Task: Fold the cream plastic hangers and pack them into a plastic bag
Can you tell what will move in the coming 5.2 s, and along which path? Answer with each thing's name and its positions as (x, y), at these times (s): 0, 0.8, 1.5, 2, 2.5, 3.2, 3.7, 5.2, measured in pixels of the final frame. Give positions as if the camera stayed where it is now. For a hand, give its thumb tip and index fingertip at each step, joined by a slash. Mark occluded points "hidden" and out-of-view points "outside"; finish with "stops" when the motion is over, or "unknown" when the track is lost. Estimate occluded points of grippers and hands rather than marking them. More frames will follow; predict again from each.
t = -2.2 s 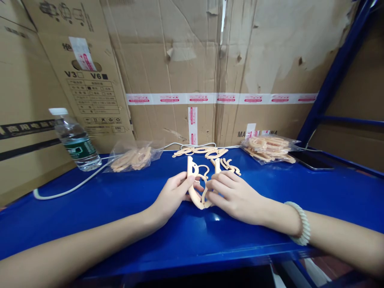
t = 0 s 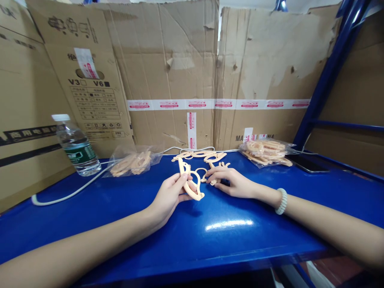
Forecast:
cream folding plastic hanger: (188, 182) (189, 182) (190, 182) (191, 184) (194, 187) (194, 186) (193, 186) (201, 191)
left hand: (191, 172)/(193, 179) (188, 174)/(193, 179) (190, 174)/(195, 180) (191, 174)/(195, 180) (200, 176)/(200, 183) (200, 181)/(202, 188) (197, 180)/(200, 186) (195, 194)/(198, 193)
right hand: (215, 183)/(207, 185) (213, 187)/(211, 188) (212, 187)/(209, 187) (213, 185)/(210, 186) (214, 185)/(204, 178) (216, 186)/(205, 175) (217, 186)/(206, 175) (207, 192)/(208, 204)

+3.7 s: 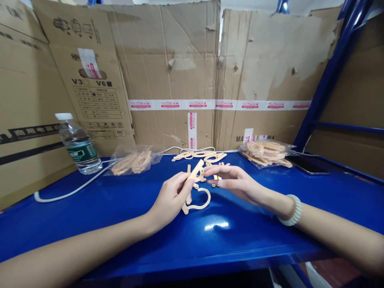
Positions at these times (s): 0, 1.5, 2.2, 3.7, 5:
cream folding plastic hanger: (192, 186) (201, 191) (189, 192) (190, 194) (190, 188)
cream plastic hanger arm: hidden hidden (221, 193) (215, 170) (215, 170)
left hand: (197, 180)/(200, 186) (194, 193)/(197, 192) (194, 187)/(193, 191) (189, 174)/(188, 171) (193, 194)/(197, 202)
right hand: (216, 186)/(205, 175) (206, 192)/(207, 203) (209, 188)/(212, 197) (206, 214)/(201, 204) (204, 208)/(205, 204)

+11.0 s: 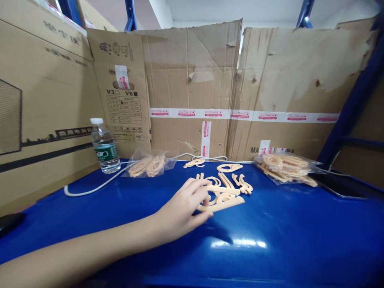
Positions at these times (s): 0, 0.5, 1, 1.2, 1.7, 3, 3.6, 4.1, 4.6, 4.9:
cream folding plastic hanger: (221, 200) (223, 202) (221, 203) (222, 205) (207, 197) (208, 235) (202, 227) (204, 217) (213, 206) (209, 196)
small cream hanger clip: hidden hidden hidden hidden hidden (225, 216) (246, 170) hidden hidden hidden
left hand: (210, 214)/(210, 208) (210, 214)/(213, 209) (212, 217)/(217, 199) (210, 207)/(216, 194) (201, 186)/(203, 180) (220, 216)/(217, 231) (218, 200)/(215, 200) (210, 194)/(212, 189) (222, 207)/(223, 201) (216, 194)/(216, 195)

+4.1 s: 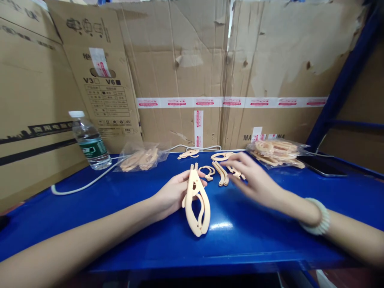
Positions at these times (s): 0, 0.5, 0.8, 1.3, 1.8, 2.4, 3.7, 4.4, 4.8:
cream folding plastic hanger: (197, 203) (205, 193) (201, 183) (193, 179) (196, 184) (195, 183) (200, 187) (202, 185) (205, 187)
cream plastic hanger arm: hidden hidden (241, 181) (240, 172) (228, 171) stops
left hand: (202, 181)/(204, 177) (213, 192)/(215, 187) (207, 181)/(208, 182) (197, 172)/(200, 178) (199, 175)/(203, 183) (195, 175)/(201, 183) (207, 185)/(207, 180) (204, 184)/(208, 183) (199, 188)/(207, 179)
right hand: (230, 174)/(221, 166) (214, 213)/(211, 216) (216, 199)/(218, 201) (224, 191)/(222, 195) (227, 178)/(225, 182) (229, 181)/(225, 182) (221, 210)/(208, 206) (226, 196)/(211, 180) (221, 184)/(222, 182)

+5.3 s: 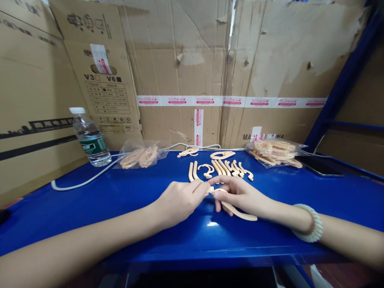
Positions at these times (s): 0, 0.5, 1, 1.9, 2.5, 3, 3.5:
cream folding plastic hanger: (207, 190) (207, 191) (178, 198) (198, 199) (197, 191) (192, 193) (196, 191)
cream plastic hanger arm: hidden (229, 195) (256, 157) hidden hidden hidden hidden
left hand: (204, 194)/(205, 192) (208, 195)/(202, 193) (195, 172)/(199, 184) (198, 176)/(197, 176) (206, 207)/(207, 206) (204, 211)/(205, 215) (204, 209)/(202, 217)
right hand: (213, 194)/(210, 193) (216, 194)/(231, 207) (242, 158)/(239, 160) (217, 217)/(213, 210) (218, 213)/(219, 209) (213, 225)/(217, 218) (211, 225)/(217, 217)

